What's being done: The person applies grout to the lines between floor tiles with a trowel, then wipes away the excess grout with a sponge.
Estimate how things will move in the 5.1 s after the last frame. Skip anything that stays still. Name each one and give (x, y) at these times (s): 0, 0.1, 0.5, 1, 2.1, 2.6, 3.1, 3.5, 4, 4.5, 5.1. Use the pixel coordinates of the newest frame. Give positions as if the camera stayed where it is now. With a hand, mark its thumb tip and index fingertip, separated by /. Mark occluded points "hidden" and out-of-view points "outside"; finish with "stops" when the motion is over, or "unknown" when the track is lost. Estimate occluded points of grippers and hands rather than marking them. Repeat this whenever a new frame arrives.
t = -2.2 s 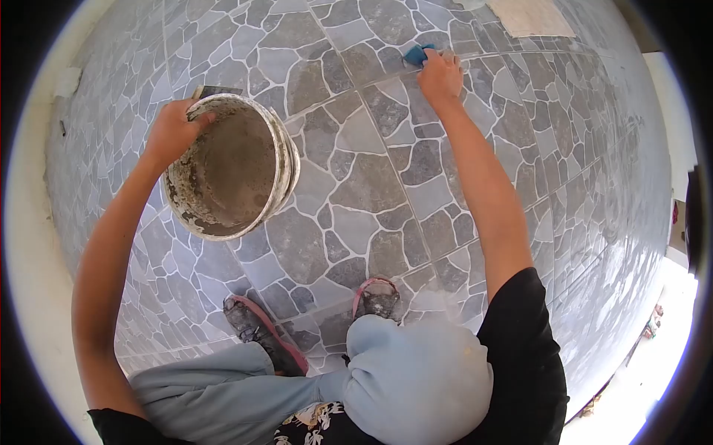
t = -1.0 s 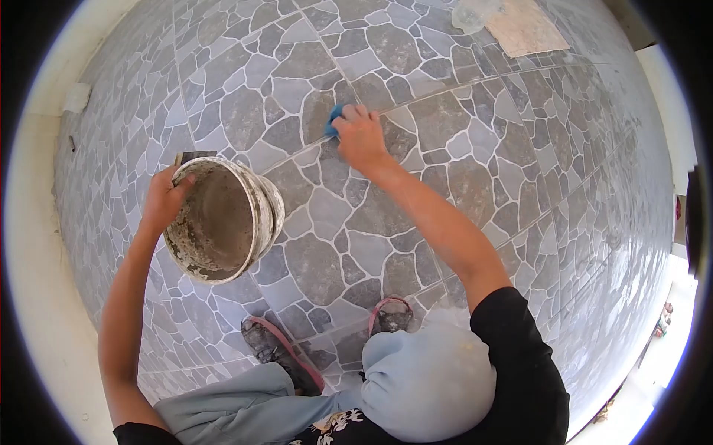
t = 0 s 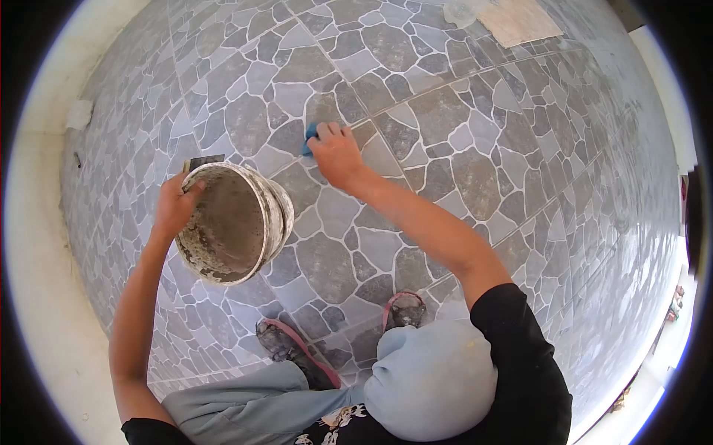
blue sponge: (311, 138) (309, 150) (397, 137) (395, 168) (348, 92) (453, 282) (291, 140) (494, 62) (491, 61) (476, 66) (406, 80)
right hand: (334, 142)/(331, 139) (337, 145)/(331, 142) (409, 137)/(400, 127) (400, 167)/(391, 158) (361, 100)/(352, 93) (462, 286)/(451, 280) (311, 143)/(303, 132) (487, 72)/(485, 61) (489, 72)/(489, 62) (472, 79)/(468, 70) (414, 92)/(414, 86)

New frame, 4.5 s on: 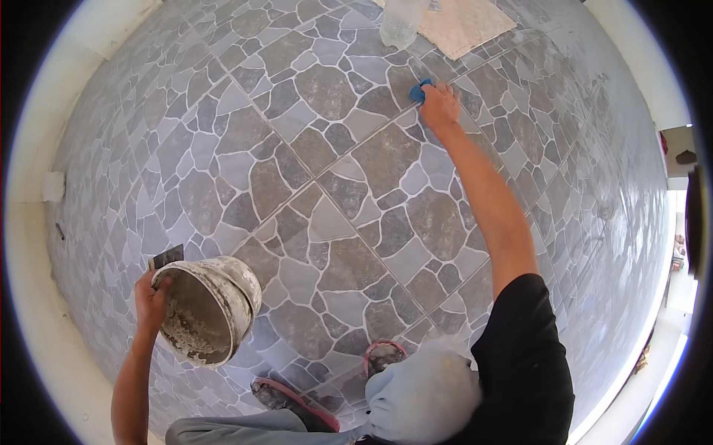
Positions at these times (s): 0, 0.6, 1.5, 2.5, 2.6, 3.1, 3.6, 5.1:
white grout-stained bucket: (206, 310) (205, 311) (205, 309) (202, 307) (205, 308) (205, 306) (206, 303) (175, 327)
blue sponge: (421, 91) (344, 130) (266, 216) (512, 184) (456, 142) (499, 142) (501, 175) (155, 365)
left hand: (166, 279)/(166, 274) (167, 279)/(167, 275) (168, 277)/(167, 274) (167, 276)/(164, 271) (166, 277)/(164, 272) (166, 278)/(164, 274) (167, 277)/(165, 272) (149, 307)/(148, 294)
right hand: (418, 108)/(413, 98) (355, 141)/(353, 134) (290, 215)/(285, 211) (506, 196)/(517, 189) (447, 159)/(455, 149) (482, 146)/(487, 136) (491, 186)/(494, 172) (155, 373)/(151, 353)

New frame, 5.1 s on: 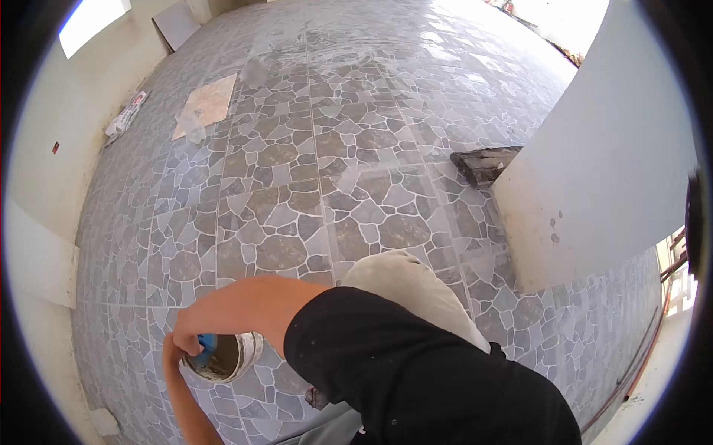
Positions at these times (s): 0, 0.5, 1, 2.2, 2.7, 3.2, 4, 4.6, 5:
white grout-stained bucket: (223, 350) (216, 352) (215, 345) (203, 385) (219, 410) (220, 410) (213, 407) stops
blue sponge: (204, 347) hidden hidden (197, 215) (221, 325) (206, 266) (221, 353) (213, 328) (205, 285)
small flat metal trowel: hidden hidden hidden (166, 376) (179, 406) (181, 400) (175, 402) stops
left hand: (191, 339)/(186, 333) (191, 343)/(187, 344) (185, 341)/(181, 341) (178, 382)/(171, 382) (191, 409)/(189, 408) stops
right hand: (203, 346)/(199, 344) (221, 352)/(219, 345) (216, 355)/(213, 349) (199, 223)/(192, 211) (227, 310)/(218, 313) (216, 265)/(212, 264) (224, 336)/(219, 339) (222, 328)/(215, 327) (218, 283)/(209, 286)

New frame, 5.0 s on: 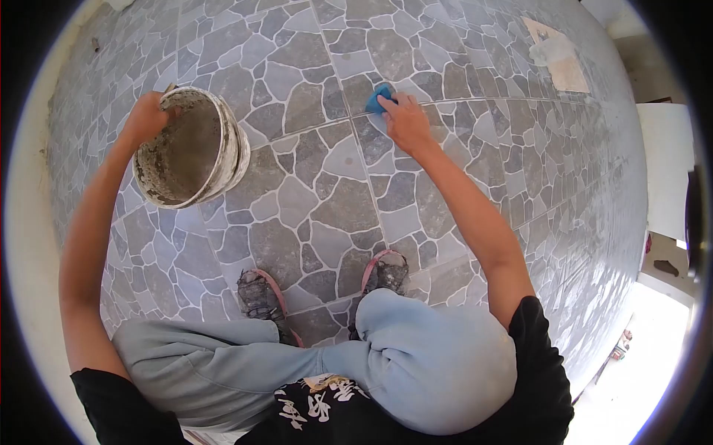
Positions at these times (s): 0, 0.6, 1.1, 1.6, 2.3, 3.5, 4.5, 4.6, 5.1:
white grout-stained bucket: (189, 147) (189, 147) (190, 150) (193, 144) (251, 201) (274, 219) (281, 226) stops
blue sponge: (380, 99) (358, 156) (348, 115) (380, 230) (388, 243) (410, 270) (438, 184) (384, 236) (360, 181)
small flat metal trowel: (170, 89) (169, 90) hidden hidden hidden (275, 141) (283, 146) stops
left hand: (174, 110)/(173, 106) (175, 110)/(172, 104) (174, 108)/(172, 107) (175, 104)/(171, 99) (248, 149)/(241, 141) (266, 163)/(269, 152) (270, 169)/(268, 158) stops
right hand: (387, 120)/(379, 106) (365, 169)/(358, 156) (357, 130)/(348, 118) (389, 243)/(385, 232) (391, 258)/(392, 246) (425, 276)/(427, 264) (443, 202)/(449, 187) (403, 236)/(398, 222) (377, 190)/(374, 173)

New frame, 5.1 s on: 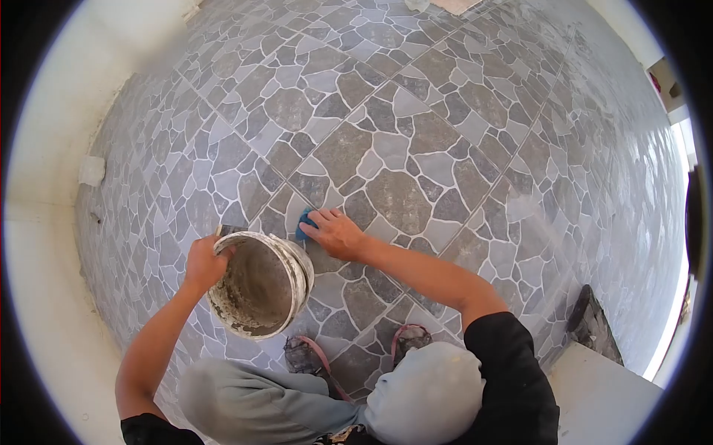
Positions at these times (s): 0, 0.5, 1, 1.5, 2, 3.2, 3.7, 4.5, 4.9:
white grout-stained bucket: (260, 284) (257, 283) (257, 283) (255, 283) (252, 278) (247, 272) stops
blue sponge: (306, 225) (384, 251) (420, 262) (420, 292) (511, 194) (508, 158) (561, 223) (572, 243) (532, 200)
left hand: (231, 248)/(228, 243) (231, 247)/(232, 240) (228, 246)/(229, 239) (228, 245)/(229, 239) (226, 247)/(228, 240) (223, 243)/(221, 236) (222, 245)/(221, 238) (216, 245)/(212, 241) (220, 245)/(219, 240)
right hand: (325, 224)/(312, 213) (402, 254)/(392, 238) (437, 264)/(430, 251) (440, 286)/(430, 277) (518, 213)/(519, 200) (510, 174)/(512, 165) (553, 232)/(560, 225) (575, 250)/(578, 240) (533, 214)/(535, 206)

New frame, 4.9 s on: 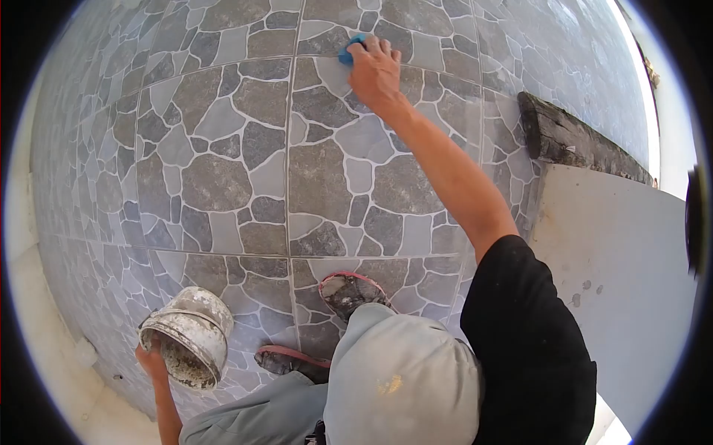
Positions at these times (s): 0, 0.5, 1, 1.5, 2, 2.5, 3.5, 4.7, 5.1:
blue sponge: (352, 50) (475, 78) (393, 51) (480, 76) (447, 85) (387, 53) (456, 74) (338, 55) (309, 56)
right hand: (367, 63)/(363, 53) (481, 85)/(475, 71) (407, 59)/(403, 46) (490, 78)/(483, 71) (449, 97)/(460, 89) (411, 66)/(407, 55) (458, 79)/(451, 70) (344, 62)/(338, 59) (333, 65)/(325, 59)

